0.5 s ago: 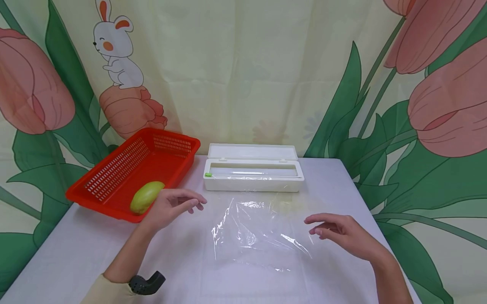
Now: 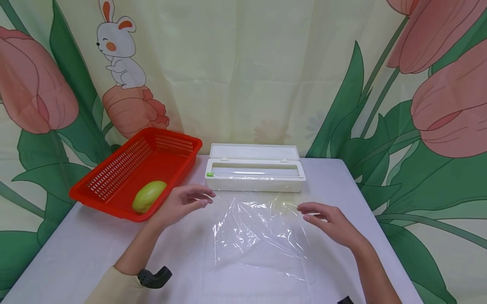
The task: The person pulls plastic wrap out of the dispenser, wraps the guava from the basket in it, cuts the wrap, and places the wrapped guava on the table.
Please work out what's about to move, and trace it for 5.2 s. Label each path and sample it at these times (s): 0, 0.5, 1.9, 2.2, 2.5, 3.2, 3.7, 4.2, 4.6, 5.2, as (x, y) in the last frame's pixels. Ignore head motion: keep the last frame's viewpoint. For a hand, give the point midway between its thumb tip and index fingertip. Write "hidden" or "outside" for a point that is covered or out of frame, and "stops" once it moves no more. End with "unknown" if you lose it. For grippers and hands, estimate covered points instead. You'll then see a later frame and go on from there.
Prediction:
left hand: (211, 199) (218, 199) (228, 202) (229, 202) (228, 201) (225, 202) (224, 205) (221, 205) (218, 206) (219, 215)
right hand: (305, 214) (296, 207) (282, 202) (282, 202) (283, 202) (285, 204) (287, 203) (287, 206) (288, 207) (278, 232)

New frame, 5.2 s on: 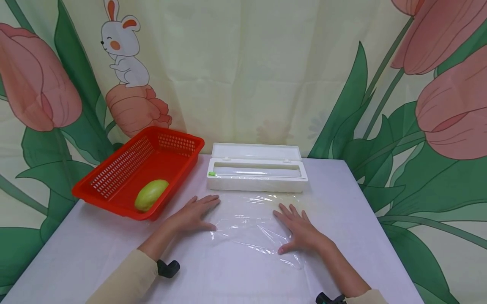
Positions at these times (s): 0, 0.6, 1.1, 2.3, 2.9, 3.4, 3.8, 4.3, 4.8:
left hand: (220, 215) (218, 211) (223, 222) (224, 225) (222, 230) (220, 224) (218, 223) (226, 229) (219, 243)

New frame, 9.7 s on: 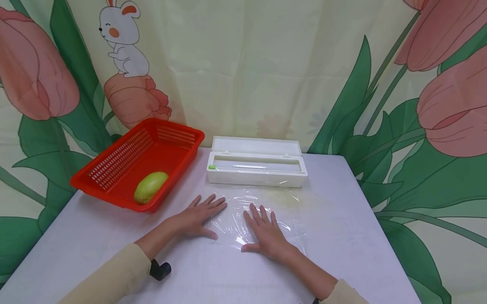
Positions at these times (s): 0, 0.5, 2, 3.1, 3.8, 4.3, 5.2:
left hand: (224, 222) (224, 231) (209, 259) (222, 239) (224, 225) (232, 203) (222, 195)

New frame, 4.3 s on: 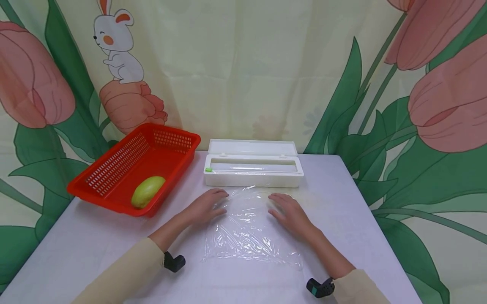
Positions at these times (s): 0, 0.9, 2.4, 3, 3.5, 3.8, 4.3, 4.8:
left hand: (229, 205) (219, 197) (205, 187) (193, 183) (183, 179) (178, 179) (164, 181) (158, 182)
right hand: (272, 205) (285, 199) (302, 177) (300, 172) stops

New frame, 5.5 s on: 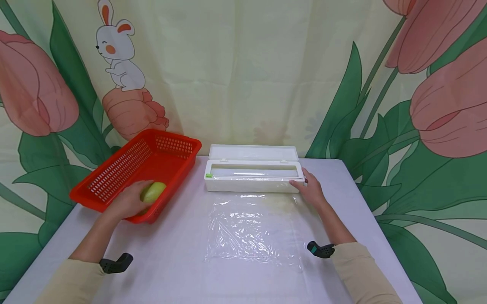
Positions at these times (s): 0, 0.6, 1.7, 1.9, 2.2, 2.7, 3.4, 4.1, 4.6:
green guava: (150, 195) (150, 194) (148, 187) (148, 186) (153, 183) (170, 183) (200, 190) (222, 194) (236, 196)
left hand: (156, 194) (154, 194) (148, 185) (148, 183) (153, 181) (172, 181) (203, 189) (226, 193) (241, 195)

